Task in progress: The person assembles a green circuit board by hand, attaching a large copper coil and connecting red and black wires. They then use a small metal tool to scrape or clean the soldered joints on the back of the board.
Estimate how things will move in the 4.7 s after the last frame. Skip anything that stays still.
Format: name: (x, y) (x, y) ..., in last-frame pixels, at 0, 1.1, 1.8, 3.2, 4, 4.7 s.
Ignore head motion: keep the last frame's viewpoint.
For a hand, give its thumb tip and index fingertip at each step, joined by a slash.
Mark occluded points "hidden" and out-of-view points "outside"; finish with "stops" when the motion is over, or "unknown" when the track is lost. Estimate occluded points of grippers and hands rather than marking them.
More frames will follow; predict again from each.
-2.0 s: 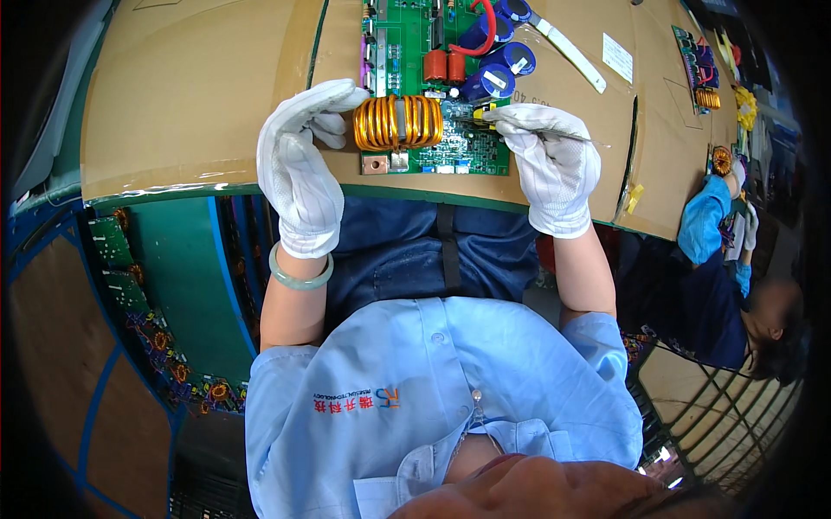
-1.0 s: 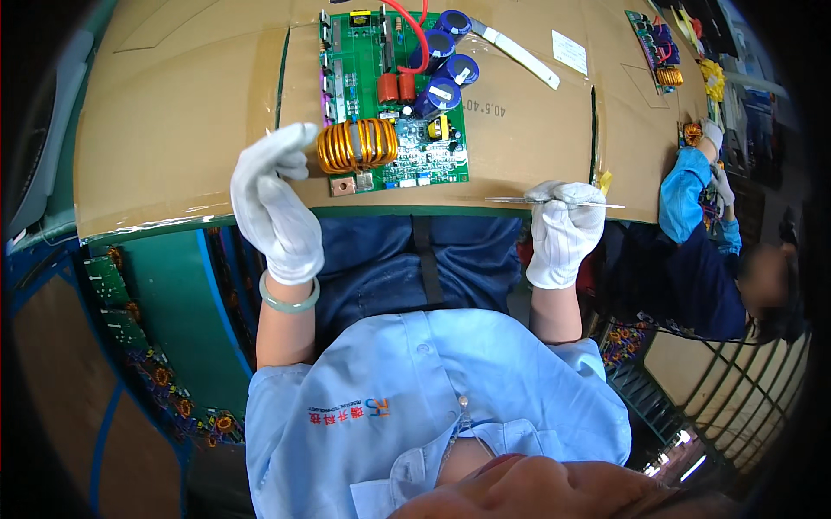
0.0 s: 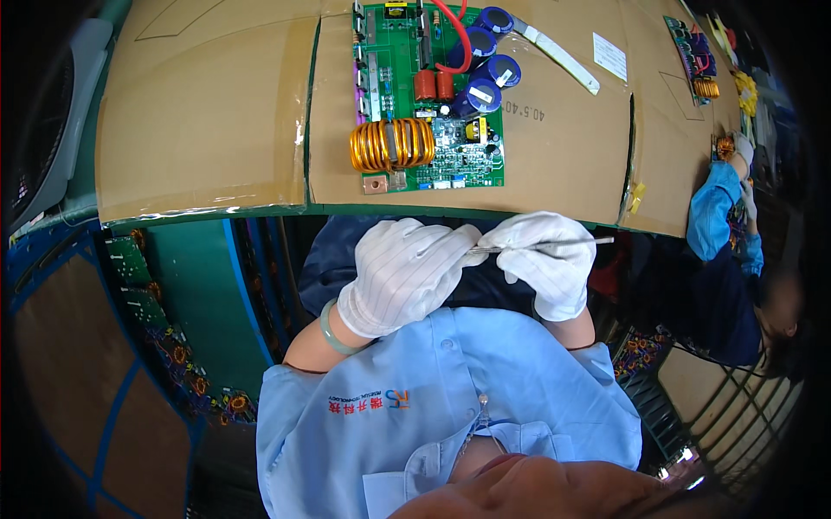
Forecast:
metal tweezers: (541, 244) (515, 243) (514, 249) (524, 142) (520, 139) (529, 134)
left hand: (460, 250)/(466, 237) (471, 263)/(468, 236) (475, 267)/(469, 244) (237, 142)/(228, 126) (234, 144)/(243, 119) (226, 149)/(240, 121)
right hand: (497, 267)/(501, 244) (531, 253)/(496, 239) (534, 261)/(500, 253) (499, 153)/(481, 135) (495, 150)/(476, 136) (494, 143)/(495, 125)

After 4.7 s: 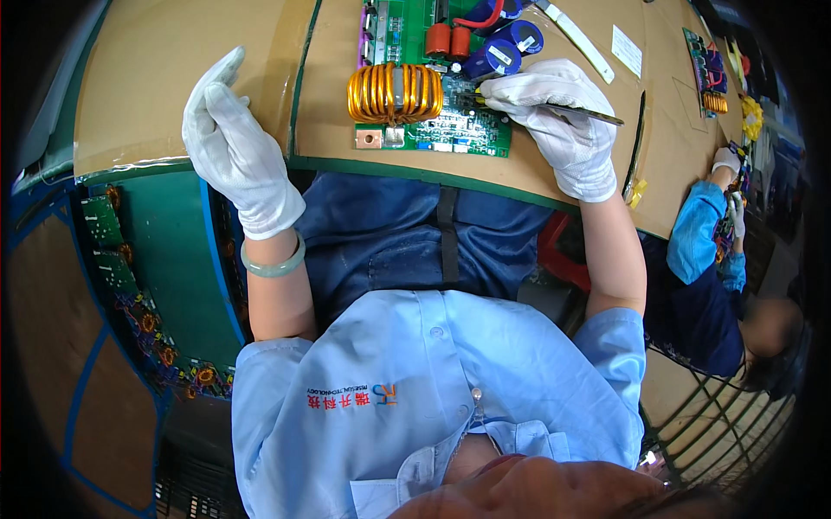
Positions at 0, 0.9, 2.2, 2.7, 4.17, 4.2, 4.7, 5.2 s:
metal tweezers: (545, 106) (548, 116) (516, 186) (543, 158) (533, 152) (533, 153) (538, 129) (539, 136)
left hand: (212, 84)/(232, 58) (213, 87)/(237, 59) (213, 93)/(238, 61) (214, 94)/(240, 60) (218, 101)/(242, 65) stops
right hand: (506, 111)/(511, 91) (497, 115)/(508, 94) (495, 154)/(476, 130) (505, 143)/(487, 120) (495, 129)/(484, 116) (497, 130)/(485, 115) (496, 117)/(484, 103) (495, 111)/(485, 103)

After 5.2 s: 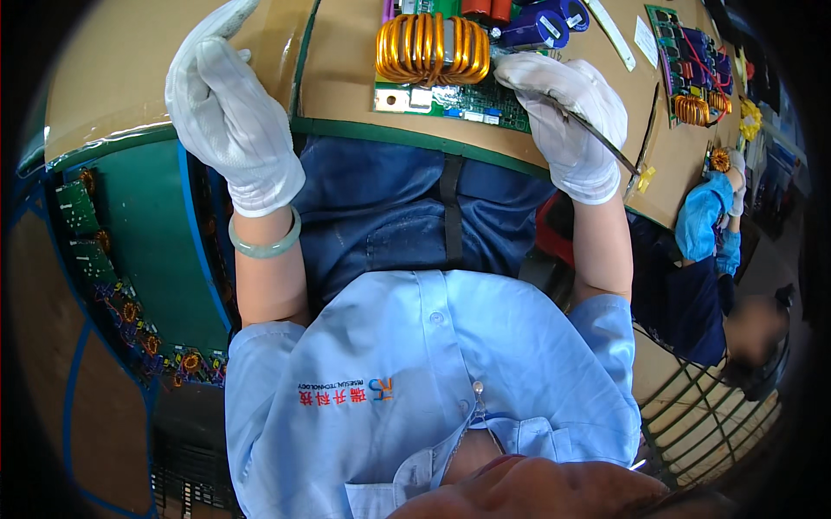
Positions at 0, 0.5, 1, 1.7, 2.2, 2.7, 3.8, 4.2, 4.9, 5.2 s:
green circuit board with copper coil: (465, 29) (465, 29) (475, 8) (470, 66) (471, 65) (470, 65) (472, 65) (475, 66) stops
metal tweezers: (569, 115) (596, 125) (575, 159) (570, 171) (571, 166) (578, 160) stops
left hand: (200, 50)/(239, 17) (205, 49)/(236, 15) (428, 99)/(450, 23) (475, 201)/(482, 110) (474, 200)/(488, 113) (477, 201)/(489, 112) (482, 203)/(494, 117) (487, 203)/(499, 115) (491, 203)/(505, 114) (492, 202)/(506, 113)
right hand: (520, 84)/(515, 74) (525, 89)/(534, 81) (530, 135)/(551, 114) (551, 150)/(558, 137) (551, 143)/(557, 130) (555, 136)/(560, 126) stops

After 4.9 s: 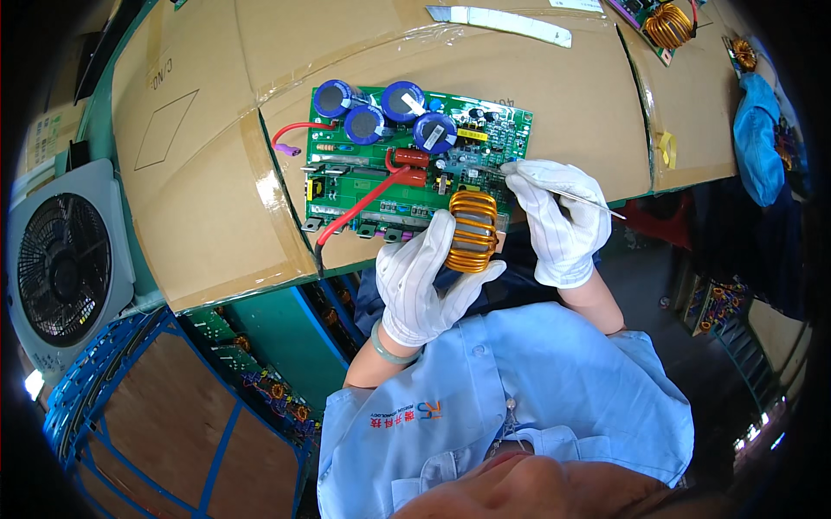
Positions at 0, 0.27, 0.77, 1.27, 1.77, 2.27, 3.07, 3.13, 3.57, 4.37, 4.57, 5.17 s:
metal tweezers: (556, 191) (555, 191) (556, 191) (557, 190) (556, 194) (554, 195) (556, 195) (555, 195) (560, 194) (627, 229) (700, 247) (692, 195)
left hand: (496, 266)/(442, 209) (496, 265)/(443, 208) (497, 265)/(443, 209) (496, 266)/(442, 209) (495, 268)/(443, 211) (495, 269)/(444, 214) (495, 269)/(447, 213) (496, 268)/(447, 212) (496, 270)/(448, 214) (497, 267)/(444, 207) (490, 267)/(429, 208) (480, 262)/(415, 215)

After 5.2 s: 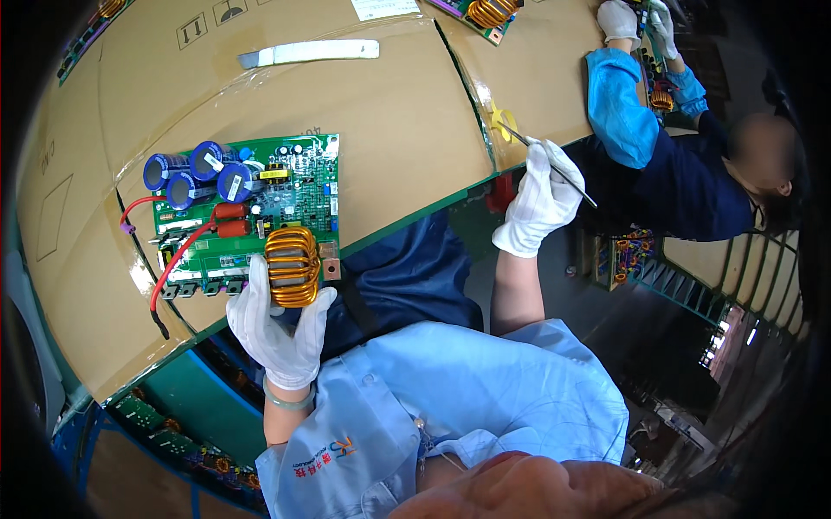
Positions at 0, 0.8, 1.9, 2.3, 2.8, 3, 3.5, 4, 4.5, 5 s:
metal tweezers: (551, 163) (559, 179) (381, 210) (372, 215) (374, 209) stops
left hand: (334, 292)/(255, 262) (338, 290)/(259, 255) (352, 293)/(277, 250) (355, 300)/(270, 256) (347, 293)/(270, 251) (346, 294)/(270, 251) (347, 295)/(272, 253) (347, 294)/(270, 251) stops
right hand: (533, 150)/(549, 147) (549, 164)/(563, 157) (346, 215)/(345, 206) (342, 216)/(334, 209) (338, 210)/(330, 200) (338, 208)/(330, 201) stops

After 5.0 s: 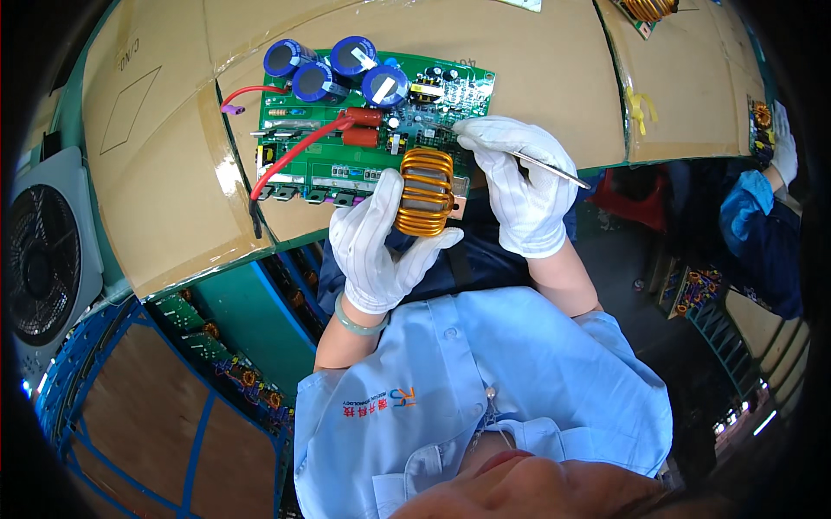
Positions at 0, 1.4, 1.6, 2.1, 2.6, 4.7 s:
metal tweezers: (518, 154) (519, 176) stops
right hand: (481, 141)/(476, 136) (467, 149)/(459, 142) stops

